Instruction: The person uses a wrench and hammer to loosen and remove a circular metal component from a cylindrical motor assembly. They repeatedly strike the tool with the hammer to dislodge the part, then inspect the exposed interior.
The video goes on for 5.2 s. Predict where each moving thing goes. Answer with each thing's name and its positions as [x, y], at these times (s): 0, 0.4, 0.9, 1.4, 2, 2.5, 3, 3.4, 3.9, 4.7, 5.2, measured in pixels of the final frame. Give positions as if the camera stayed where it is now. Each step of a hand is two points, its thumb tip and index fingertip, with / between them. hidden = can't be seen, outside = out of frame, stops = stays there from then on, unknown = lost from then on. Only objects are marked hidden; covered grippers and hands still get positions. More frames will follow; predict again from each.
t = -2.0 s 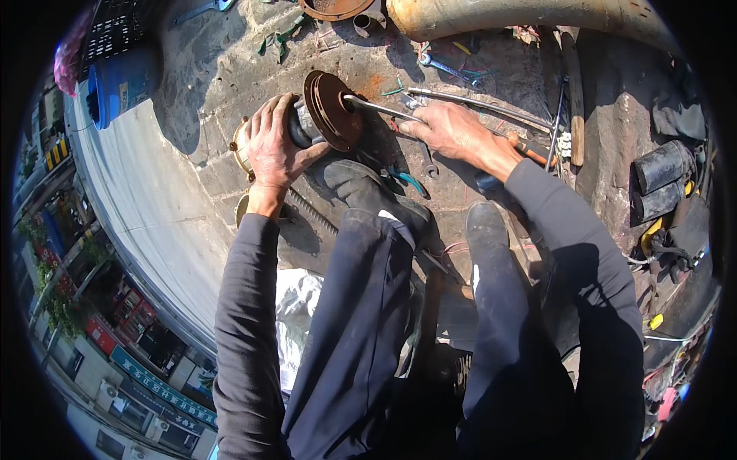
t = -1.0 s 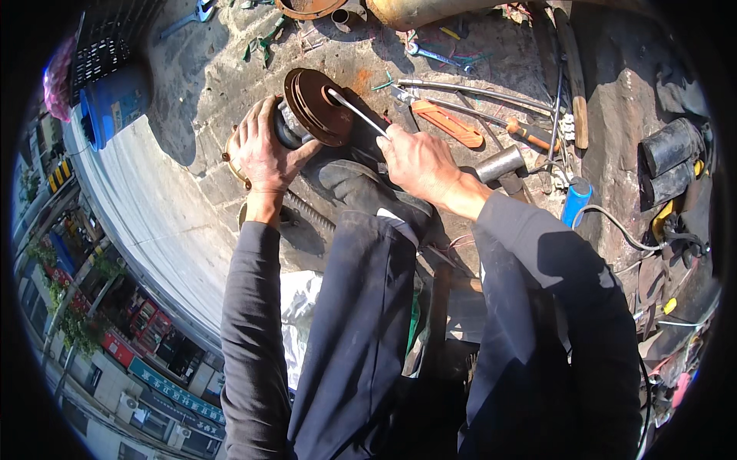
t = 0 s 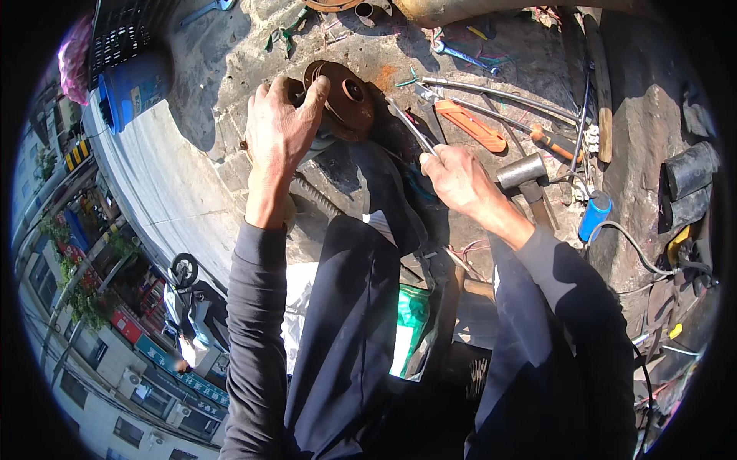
cylindrical pump motor with rusty impeller: [316, 110] [306, 125] [254, 192] [256, 194] [268, 193] [277, 194] [278, 195] [273, 194] [269, 181] [267, 169] [250, 176]
silver combination wrench: [415, 130] [408, 111] [296, 148] [292, 167] [313, 170] [326, 170] [328, 168] [326, 157] [327, 131] [303, 115] [306, 122]
left hand: [321, 87]/[293, 91] [299, 108]/[282, 109] [227, 210]/[223, 201] [241, 220]/[234, 208] [263, 234]/[252, 221] [279, 238]/[265, 227] [279, 239]/[266, 227] [270, 230]/[258, 219] [264, 199]/[248, 184] [257, 188]/[249, 176] [229, 187]/[233, 175]
right hand: [427, 158]/[436, 169] [405, 139]/[408, 152] [310, 177]/[319, 178] [304, 195]/[314, 193] [325, 199]/[333, 197] [338, 199]/[346, 196] [340, 199]/[347, 194] [334, 188]/[341, 184] [333, 162]/[340, 155] [311, 149]/[317, 139] [316, 153]/[318, 146]

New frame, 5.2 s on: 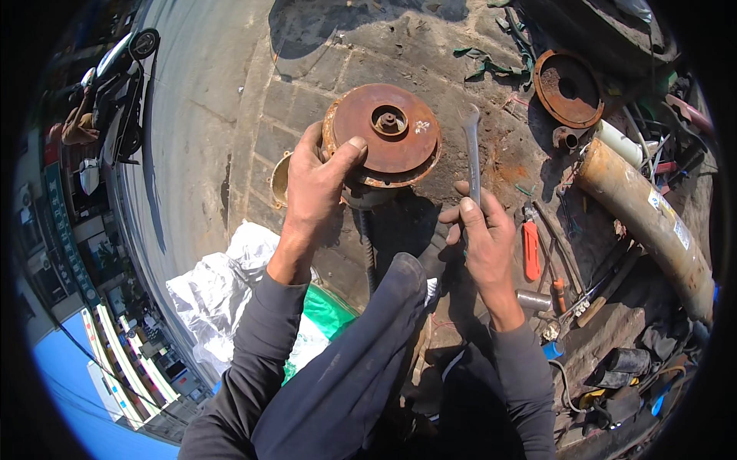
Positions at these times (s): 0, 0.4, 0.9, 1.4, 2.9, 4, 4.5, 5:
cylindrical pump motor with rusty impeller: [379, 147] [364, 141] [361, 144] [371, 145] [386, 154] [389, 157] [408, 159] [431, 169]
silver combination wrench: [474, 163] [461, 168] [151, 435] [215, 447] [445, 241] [445, 234] [478, 226] [520, 220]
left hand: [358, 140]/[349, 124] [330, 126]/[330, 114] [319, 132]/[323, 119] [338, 134]/[331, 116] [358, 158]/[346, 126] [366, 165]/[355, 133] [396, 168]/[377, 133] [496, 189]/[469, 152]
right hand: [466, 197]/[457, 185] [457, 211]/[452, 198] outside/[313, 448] outside/[326, 448] [466, 283]/[467, 265] [463, 278]/[463, 257] [489, 268]/[489, 251] [526, 256]/[527, 246]

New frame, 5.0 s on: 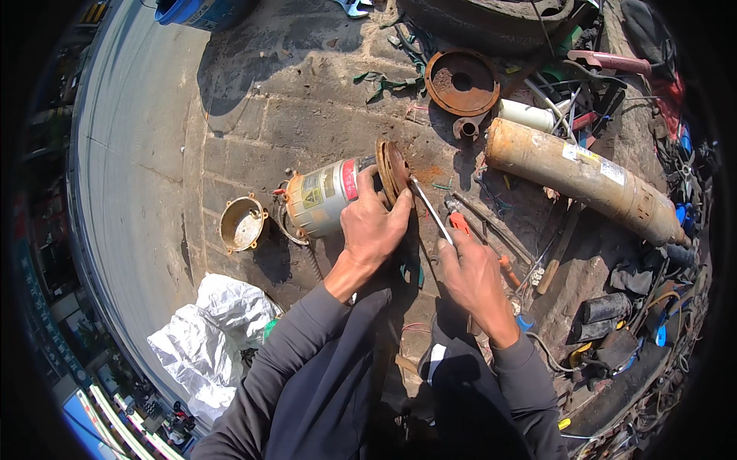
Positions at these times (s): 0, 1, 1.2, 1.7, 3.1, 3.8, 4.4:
cylindrical pump motor with rusty impeller: [343, 190] [365, 182] [367, 181] [351, 189] [357, 189] [359, 182] [361, 176]
silver combination wrench: [433, 213] [430, 194] [429, 191] hidden hidden hidden hidden
left hand: [405, 192]/[373, 166] [353, 160]/[347, 155] [356, 159]/[350, 145] [436, 202]/[436, 194] [442, 196]/[435, 193] [442, 186]/[433, 185] [440, 183]/[431, 182]
right hand: [446, 243]/[448, 234] [444, 220]/[451, 226] [443, 220]/[448, 225] [447, 203]/[463, 182] [499, 307]/[513, 293] [619, 396]/[618, 380] [626, 336]/[613, 337]

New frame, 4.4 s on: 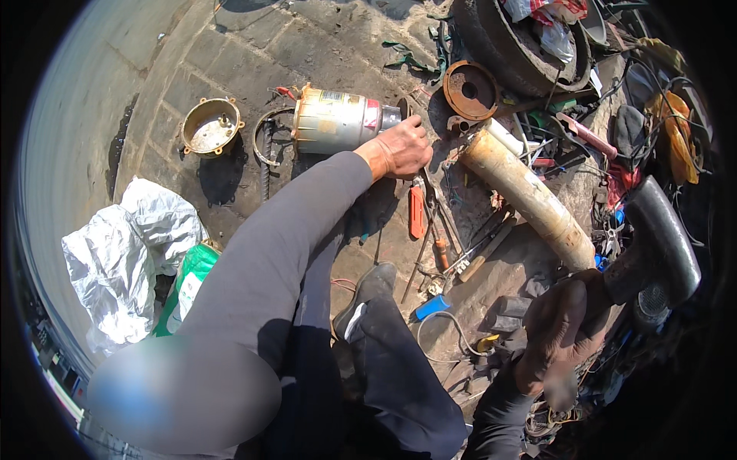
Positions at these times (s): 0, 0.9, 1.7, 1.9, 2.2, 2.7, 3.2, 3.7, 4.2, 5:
cylindrical pump motor with rusty impeller: [351, 124] [347, 123] [377, 130] [369, 127] [368, 127] [369, 127] [363, 137] [330, 132] [316, 141] [317, 143]
silver combination wrench: hidden hidden [393, 153] [405, 164] [415, 163] [413, 165] [406, 169] [375, 142] [374, 160] [375, 168]
steel-headed hammer with wooden handle: [659, 245] [418, 255] [427, 261] stops
left hand: [418, 158]/[411, 154] [410, 159]/[406, 154] [399, 111]/[385, 101] [400, 109]/[375, 103] [394, 111]/[376, 96] [390, 110]/[377, 95] [386, 143]/[371, 117] [328, 124]/[327, 97] [329, 166]/[343, 117] [324, 169]/[350, 130]
right hand: [582, 282]/[571, 285] [405, 285]/[406, 292] [388, 178]/[391, 177] [400, 186]/[401, 188] [416, 185]/[414, 191] [415, 187]/[413, 192] [399, 187]/[398, 188] [369, 169]/[362, 164] [360, 178]/[362, 179] [359, 184]/[362, 186]

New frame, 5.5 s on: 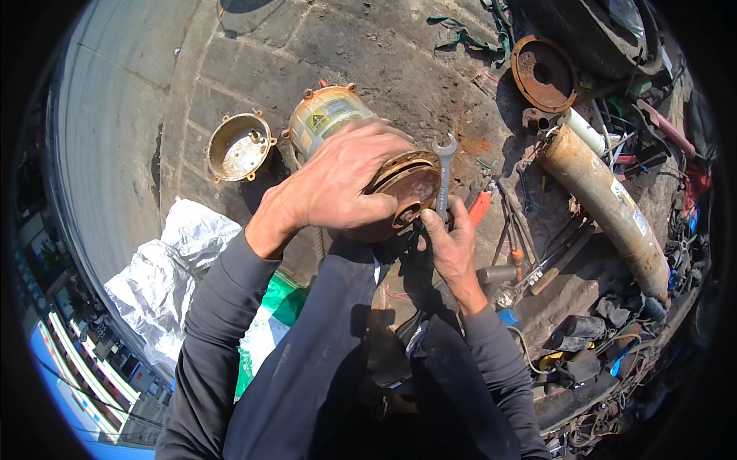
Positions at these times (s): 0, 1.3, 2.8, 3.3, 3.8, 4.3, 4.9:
cylindrical pump motor with rusty impeller: [366, 161] [364, 157] [486, 164] [486, 162] [496, 158] [506, 157] [505, 160]
silver combination wrench: [443, 184] [439, 169] [533, 177] [533, 179] [521, 207] [544, 194] [545, 193]
left hand: [384, 207]/[412, 151] [379, 181]/[374, 138] [450, 94]/[462, 104] [449, 96]/[460, 105] [480, 98]/[478, 107] [499, 95]/[488, 104] [503, 96]/[490, 102]
right hand: [423, 209]/[427, 206] [419, 199]/[420, 185] [503, 205]/[507, 199] [512, 204]/[514, 201] [540, 240]/[538, 239] [570, 224]/[568, 224] [563, 215]/[566, 217]

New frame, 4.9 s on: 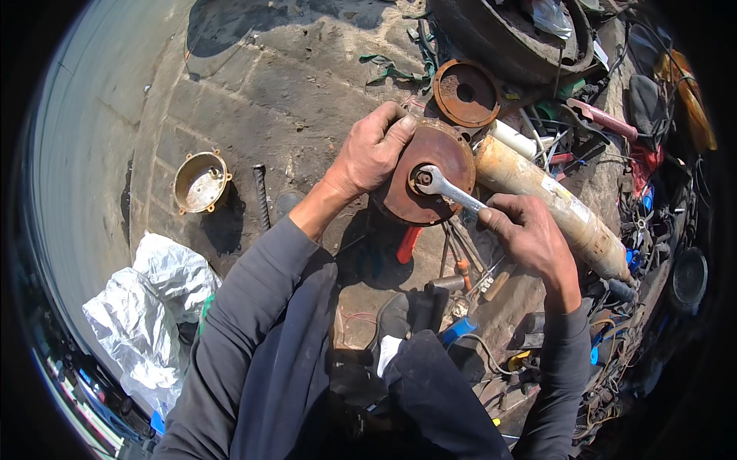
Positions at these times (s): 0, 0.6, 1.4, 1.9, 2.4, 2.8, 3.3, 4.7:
cylindrical pump motor with rusty impeller: [423, 174] [427, 175] [431, 179] [426, 188] [424, 186] [425, 187] [432, 195] [342, 201]
silver combination wrench: [462, 197] [463, 201] [464, 214] [450, 228] [452, 229] [452, 229] [454, 229] [352, 280]
left hand: [413, 119]/[406, 126] [420, 119]/[412, 126] [427, 126]/[420, 133] [428, 132]/[423, 140] [383, 155]/[386, 138] [394, 170]/[384, 138] [467, 159]/[441, 141] [297, 184]/[297, 204]
right hand: [480, 213]/[488, 215] [483, 221]/[492, 235] [486, 240]/[476, 248] [472, 255]/[455, 253] [470, 254]/[455, 253] [477, 249]/[461, 243] [479, 251]/[449, 252] [359, 299]/[365, 303]

